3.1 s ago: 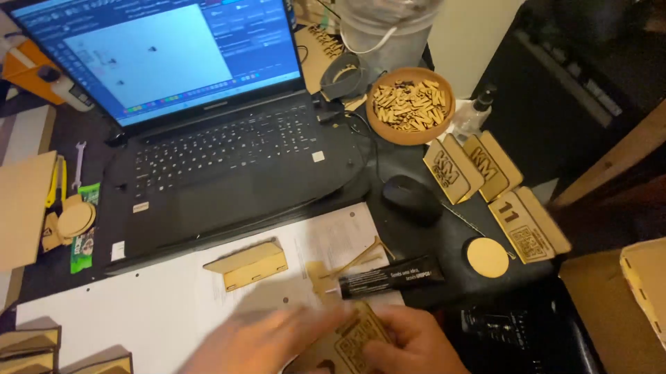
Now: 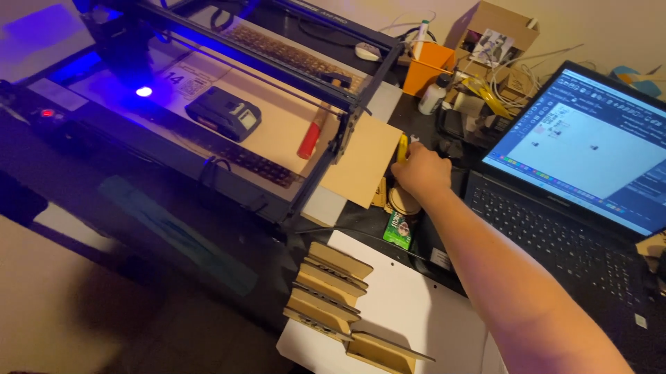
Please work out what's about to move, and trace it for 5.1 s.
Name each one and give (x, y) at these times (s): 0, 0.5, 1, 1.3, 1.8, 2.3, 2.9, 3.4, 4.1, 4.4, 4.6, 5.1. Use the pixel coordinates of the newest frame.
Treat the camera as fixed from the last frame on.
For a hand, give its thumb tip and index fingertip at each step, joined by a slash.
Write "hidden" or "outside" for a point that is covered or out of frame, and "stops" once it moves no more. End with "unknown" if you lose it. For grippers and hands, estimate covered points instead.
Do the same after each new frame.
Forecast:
yellow utility knife: (402, 149) (428, 147) (557, 360) outside outside outside outside outside outside outside outside outside
right hand: (399, 166)/(408, 165) (453, 143)/(449, 146) outside/(569, 355) outside outside outside outside outside outside outside outside outside

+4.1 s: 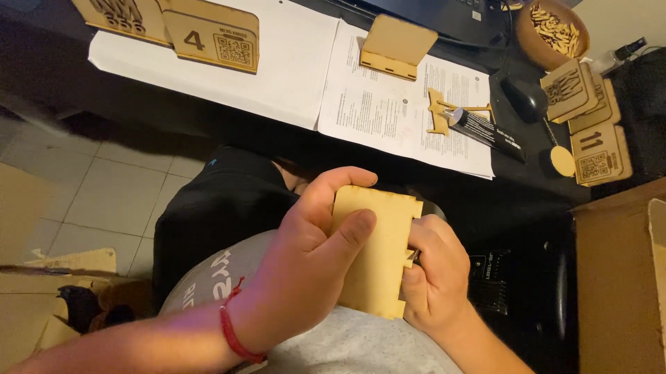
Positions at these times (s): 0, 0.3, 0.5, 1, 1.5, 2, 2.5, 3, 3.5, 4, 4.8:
wooden number 12 QR code sign: (374, 250) (374, 252) (373, 253) (371, 254) (373, 256) (368, 274) (371, 288) (368, 301) (367, 304) (366, 304) (370, 309)
yellow utility knife: (413, 257) (415, 258) (412, 261) (424, 266) (435, 272) (415, 260) (412, 253) (409, 246) stops
left hand: (369, 214)/(378, 186) (369, 215)/(378, 187) (368, 217)/(377, 188) (365, 221)/(374, 189) (370, 235)/(378, 199) (370, 239)/(376, 217) (375, 252)/(370, 234) (372, 264)/(385, 240) (371, 266)/(390, 253) (371, 265)/(389, 256) (370, 274)/(392, 259)
right hand: (413, 268)/(390, 234) (414, 270)/(391, 238) (415, 268)/(391, 242) (420, 276)/(389, 260) (403, 265)/(397, 274) (422, 269)/(392, 264) (423, 268)/(405, 255) (427, 273)/(399, 253) (422, 273)/(399, 250) (420, 273)/(396, 255) (417, 275)/(400, 255)

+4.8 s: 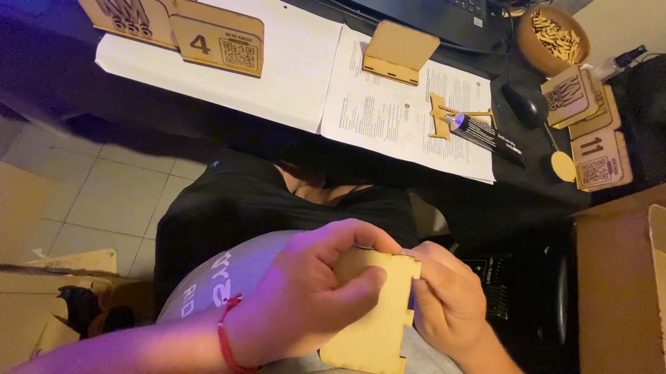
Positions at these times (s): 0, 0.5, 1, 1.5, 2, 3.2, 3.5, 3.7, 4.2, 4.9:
wooden number 12 QR code sign: (370, 312) (372, 312) (372, 315) (370, 315) (371, 315) (368, 316) (368, 314) (367, 315) (367, 315) (361, 285)
yellow utility knife: (407, 253) (409, 264) (411, 275) (414, 286) (414, 284) (443, 274) (445, 273) (446, 273) (447, 294) (427, 310)
left hand: (371, 277)/(393, 263) (372, 277)/(394, 258) (376, 283)/(396, 265) (375, 284)/(389, 269) (375, 285)/(387, 267) (371, 287)/(383, 269) (371, 280)/(385, 264) (374, 282)/(389, 265) (373, 284)/(382, 269) (359, 244)/(373, 226)
right hand: (417, 279)/(401, 259) (425, 294)/(399, 249) (421, 296)/(393, 263) (417, 295)/(395, 295) (416, 293)/(385, 289) (454, 271)/(429, 239) (449, 279)/(422, 273) (425, 298)/(426, 260) (406, 277)/(403, 260) (403, 371)/(403, 304)

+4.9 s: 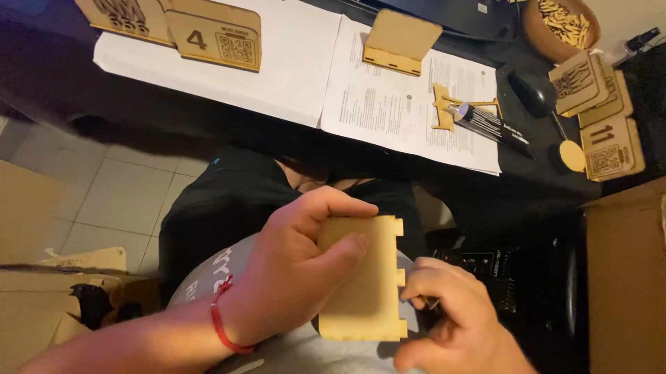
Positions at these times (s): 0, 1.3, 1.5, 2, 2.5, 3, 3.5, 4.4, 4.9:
wooden number 12 QR code sign: (360, 278) (364, 280) (364, 282) (363, 279) (364, 279) (363, 278) (363, 277) (411, 240) (411, 202)
yellow utility knife: (428, 302) (413, 316) (411, 319) (410, 329) (413, 321) (412, 327) (443, 304) (493, 265) (510, 253)
left hand: (358, 236)/(373, 219) (364, 241)/(370, 220) (365, 241)/(373, 220) (364, 239)/(372, 219) (365, 237)/(372, 219) (363, 236)/(371, 217) (362, 238)/(373, 220) (382, 217)/(399, 253) (385, 218)/(363, 254)
right hand: (404, 364)/(404, 297) (394, 367)/(393, 319) (396, 370)/(392, 322) (395, 367)/(387, 327) (398, 369)/(389, 318) (396, 363)/(389, 325) (416, 347)/(399, 320) (439, 242)/(440, 240) (465, 232)/(439, 214)

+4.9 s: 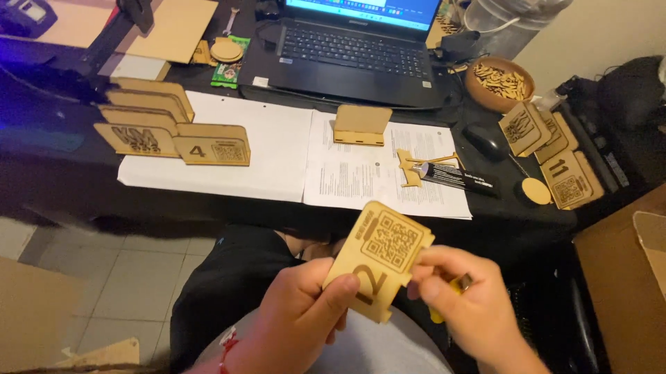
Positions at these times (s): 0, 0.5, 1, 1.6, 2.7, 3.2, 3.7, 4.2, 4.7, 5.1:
wooden number 12 QR code sign: (377, 261) (385, 269) (333, 240) (318, 185) (349, 202) (358, 209) (360, 220) stops
yellow utility knife: (450, 296) (436, 293) (465, 155) (440, 138) stops
thin wooden stick: (437, 159) (437, 159) (437, 159) (437, 159) (437, 159) (433, 158) (436, 163) (431, 150) (424, 165) (427, 164)
left hand: (355, 278)/(342, 313) (363, 279)/(333, 295) (317, 238)/(310, 248) (293, 153)/(297, 158) (373, 156)/(382, 176) (378, 164)/(391, 169) (388, 173)/(392, 178) (395, 181)/(403, 177) (397, 187)/(406, 182) (397, 186)/(405, 182)
right hand: (423, 281)/(407, 267) (431, 268)/(422, 298) (479, 145)/(466, 139) (449, 148)/(434, 141) (446, 171)/(440, 165) (455, 147)/(437, 139) (443, 152)/(440, 151) (450, 142)/(442, 141) (434, 156)/(432, 156) (439, 145)/(433, 147)

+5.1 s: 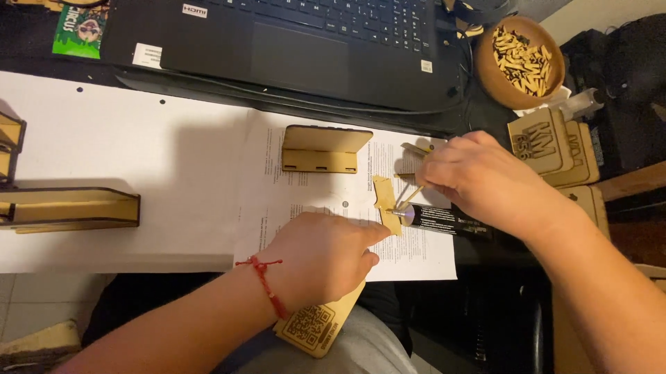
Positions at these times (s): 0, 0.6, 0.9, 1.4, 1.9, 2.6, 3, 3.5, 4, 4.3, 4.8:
wooden number 12 QR code sign: (318, 312) (318, 312) (320, 311) (278, 321) (256, 311) (255, 345) (297, 316) (296, 371) outside outside outside
thin wooden stick: (411, 196) (404, 196) (409, 192) (429, 176) (462, 183) (471, 191) (457, 257) outside outside outside outside
left hand: (369, 256)/(380, 240) (370, 257)/(379, 245) (376, 257)/(370, 250) (287, 318)/(269, 316) (244, 296)/(263, 288) (244, 328)/(263, 320) (280, 318)/(277, 296) outside/(307, 348) outside outside outside
right hand: (433, 187)/(424, 187) (415, 191)/(418, 193) (427, 183)/(422, 188) (445, 184)/(441, 194) (482, 197)/(465, 200) (486, 196)/(489, 219) (487, 261)/(464, 294) outside/(407, 361) outside outside outside

